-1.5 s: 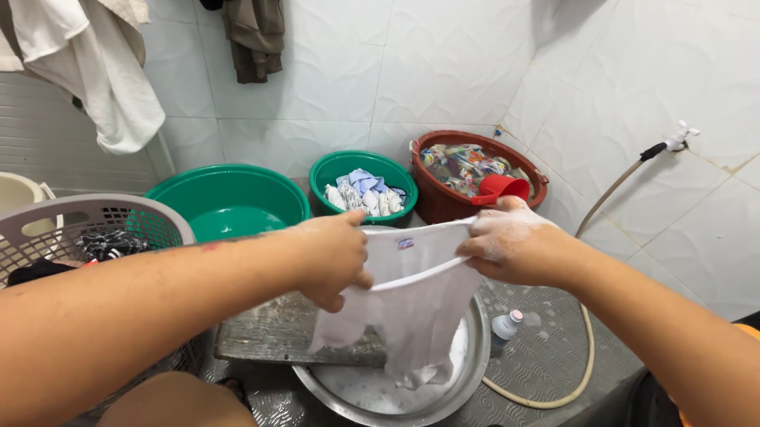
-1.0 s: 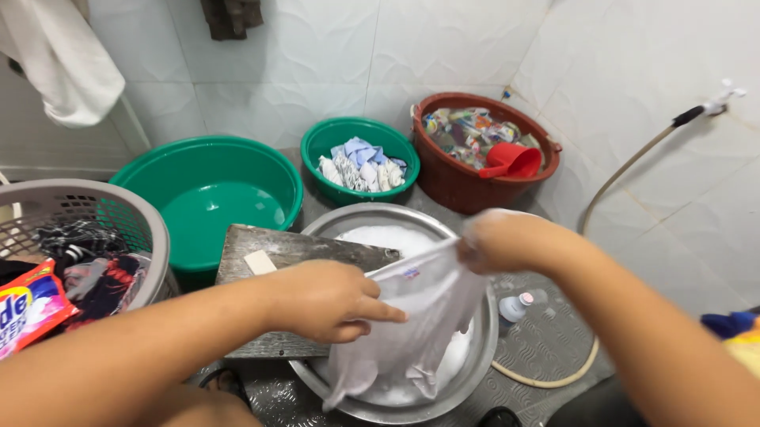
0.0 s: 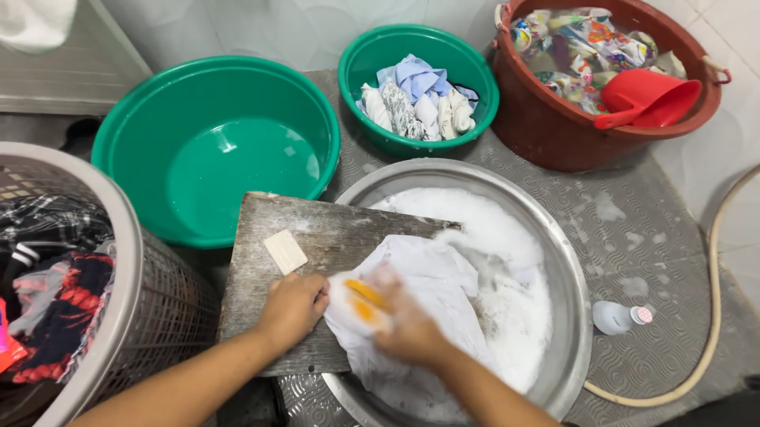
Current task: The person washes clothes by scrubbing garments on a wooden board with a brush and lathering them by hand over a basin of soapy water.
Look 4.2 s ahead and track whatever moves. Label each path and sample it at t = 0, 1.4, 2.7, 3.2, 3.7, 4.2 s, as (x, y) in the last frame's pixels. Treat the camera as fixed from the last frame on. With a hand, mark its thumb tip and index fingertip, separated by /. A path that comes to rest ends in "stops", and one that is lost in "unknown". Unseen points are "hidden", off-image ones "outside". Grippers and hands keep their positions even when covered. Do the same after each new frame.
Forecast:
small white shirt: (422, 297) (395, 319) (416, 304) (395, 312) (397, 310) (414, 301)
orange scrub brush: (362, 300) (412, 235) (349, 322) (429, 263) (403, 245) (356, 297)
left hand: (326, 297)/(324, 293) (315, 306)/(311, 295) (315, 303)/(313, 293) (314, 304)/(314, 295) (314, 306)/(312, 297) (321, 306)/(322, 296)
right hand: (381, 326)/(376, 282) (379, 271)/(375, 250) (380, 299)/(375, 274) (411, 280)/(402, 262) (401, 259)/(394, 242) (372, 299)/(363, 281)

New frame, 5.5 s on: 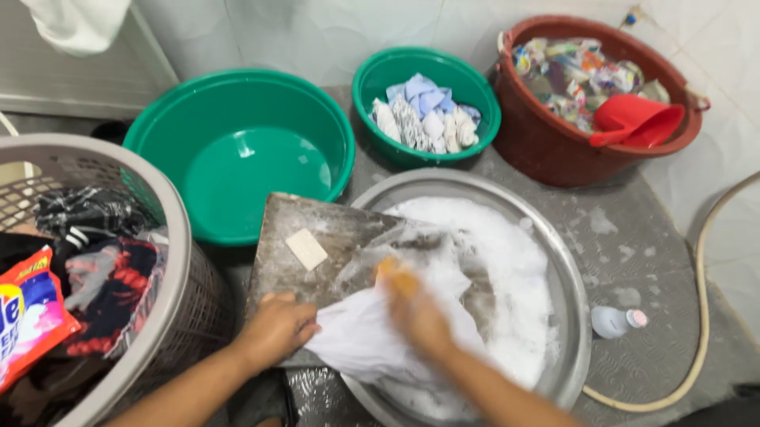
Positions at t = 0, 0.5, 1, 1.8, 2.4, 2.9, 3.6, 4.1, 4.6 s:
small white shirt: (380, 330) (408, 317) (388, 330) (413, 326) (423, 311) (386, 325) (415, 304) (401, 312) (409, 315)
orange scrub brush: (397, 278) (342, 323) (426, 255) (498, 312) (374, 308) (393, 279) (369, 316) (447, 270) (474, 272)
left hand: (316, 328)/(310, 322) (313, 328)/(306, 324) (315, 330)/(310, 326) (350, 314)/(346, 311) (335, 304)/(334, 294) (329, 307)/(327, 306) (326, 306)/(323, 305) (327, 301)/(327, 298) (338, 320)/(329, 306)
right hand: (400, 296)/(397, 272) (371, 325)/(363, 297) (412, 277)/(415, 251) (491, 313)/(500, 316) (392, 320)/(389, 291) (389, 303)/(381, 289) (392, 314)/(381, 298) (442, 281)/(430, 280) (473, 288)/(476, 275)

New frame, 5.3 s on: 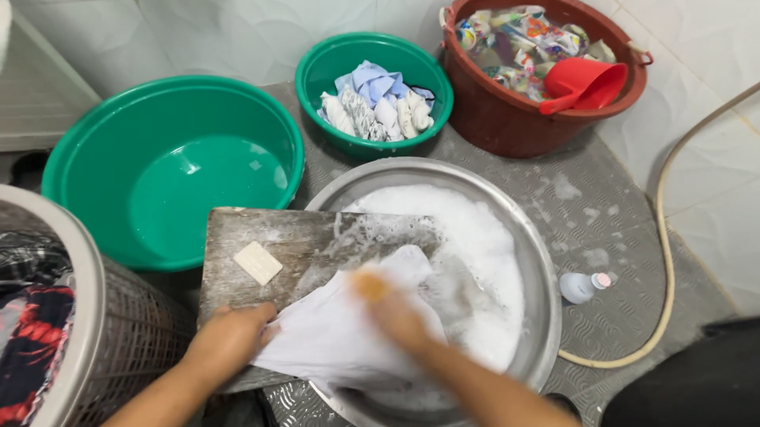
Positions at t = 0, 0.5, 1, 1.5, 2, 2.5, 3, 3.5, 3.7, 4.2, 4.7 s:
small white shirt: (344, 326) (363, 322) (368, 322) (389, 335) (355, 327) (349, 326) (352, 319) (350, 331) (340, 329) (352, 327) (347, 329)
orange scrub brush: (368, 286) (424, 247) (451, 252) (417, 246) (501, 222) (497, 290) (423, 254) (400, 260) (344, 299) (408, 231) (384, 252)
left hand: (277, 330)/(272, 320) (280, 330)/(269, 323) (296, 323)/(288, 327) (356, 325)/(375, 339) (290, 388)/(309, 282) (305, 329)/(303, 289) (284, 326)/(280, 322) (284, 326)/(283, 318) (286, 331)/(279, 326) stops
right hand: (385, 291)/(383, 260) (411, 263)/(409, 241) (438, 243)/(443, 234) (411, 249)/(420, 233) (503, 232)/(481, 213) (475, 295)/(484, 270) (408, 271)/(400, 257) (391, 283)/(389, 279) (382, 273)/(375, 258) (392, 246)/(386, 240) (384, 281)/(374, 265)

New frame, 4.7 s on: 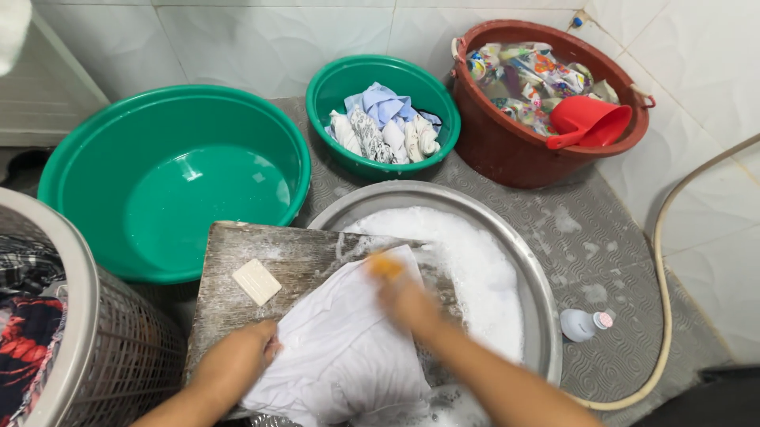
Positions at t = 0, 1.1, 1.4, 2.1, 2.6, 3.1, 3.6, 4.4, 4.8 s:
small white shirt: (342, 346) (335, 339) (321, 342) (354, 321) (336, 345) (350, 333) stops
orange scrub brush: (384, 268) (415, 292) (351, 303) (306, 327) (342, 290) (415, 271) (415, 262) (394, 245) (404, 242)
left hand: (278, 344)/(271, 340) (262, 304)/(269, 309) (266, 315)/(262, 318) (275, 332)/(265, 331) stops
right hand: (382, 298)/(373, 281) (411, 318)/(412, 298) (376, 303)/(372, 288) (360, 276)/(352, 263) (341, 308)/(325, 291) (397, 290)/(392, 276) (404, 286)/(402, 269) (379, 258)/(377, 256) (365, 260)/(356, 260)

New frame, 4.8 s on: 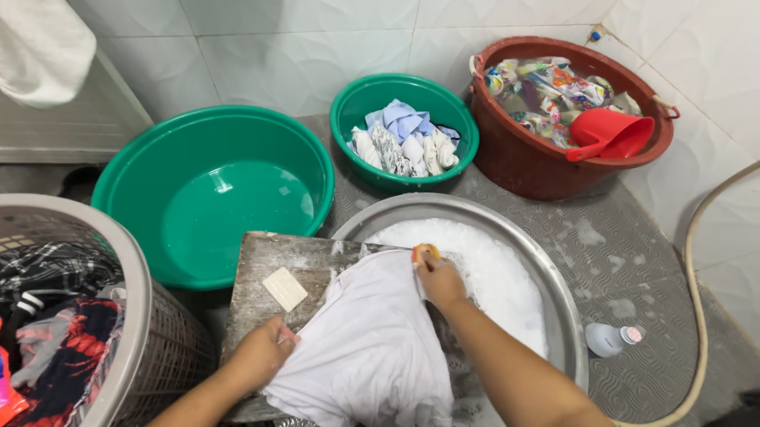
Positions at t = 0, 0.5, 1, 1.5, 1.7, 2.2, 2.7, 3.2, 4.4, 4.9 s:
small white shirt: (366, 344) (361, 351) (373, 347) (417, 367) (429, 328) (373, 324) (388, 333) (388, 329) (374, 329) (410, 309)
orange scrub brush: (425, 256) (387, 258) (437, 273) (506, 249) (525, 163) (426, 316) (529, 350) (321, 345) (463, 316) (485, 253)
left hand: (292, 339)/(287, 339) (291, 341)/(286, 342) (327, 361)/(315, 359) outside (354, 405)/(362, 393) (318, 336)/(316, 342) (305, 336)/(289, 342) (292, 338)/(283, 334) (298, 346)/(286, 338) (374, 266)/(393, 273)
right hand: (387, 273)/(378, 272) (387, 278)/(385, 279) (434, 268)/(460, 263) (489, 258)/(496, 242) (497, 188)/(515, 159) (420, 322)/(422, 323) (513, 347)/(522, 350) (342, 354)/(340, 316) (453, 312)/(470, 303) (478, 273)/(494, 254)

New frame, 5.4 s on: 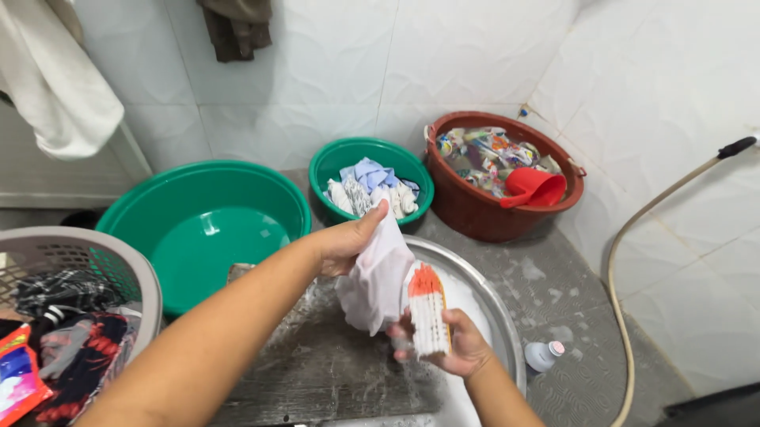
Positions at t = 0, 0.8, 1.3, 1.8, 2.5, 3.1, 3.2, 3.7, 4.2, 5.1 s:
small white shirt: (378, 273) (386, 205) (346, 307) (337, 315) (337, 321) (338, 315) stops
orange scrub brush: (427, 311) (548, 169) (444, 304) (356, 375) (420, 346) (322, 372) (363, 342) (384, 305) (327, 351) (326, 369)
left hand: (382, 203)/(405, 235) (358, 116)/(388, 150) (324, 333)/(309, 293) (312, 376)/(314, 359) (302, 382)/(295, 373) (297, 384)/(292, 378) (295, 383)/(291, 377) (295, 383)/(292, 372) stops
right hand: (448, 311)/(407, 309) (544, 181)/(529, 156) (441, 313)/(440, 312) (353, 393)/(350, 376) (396, 348)/(395, 352) (335, 376)/(333, 368) (361, 349)/(359, 357) (369, 315)/(366, 315) (337, 360)/(328, 337) (332, 390)/(321, 371)

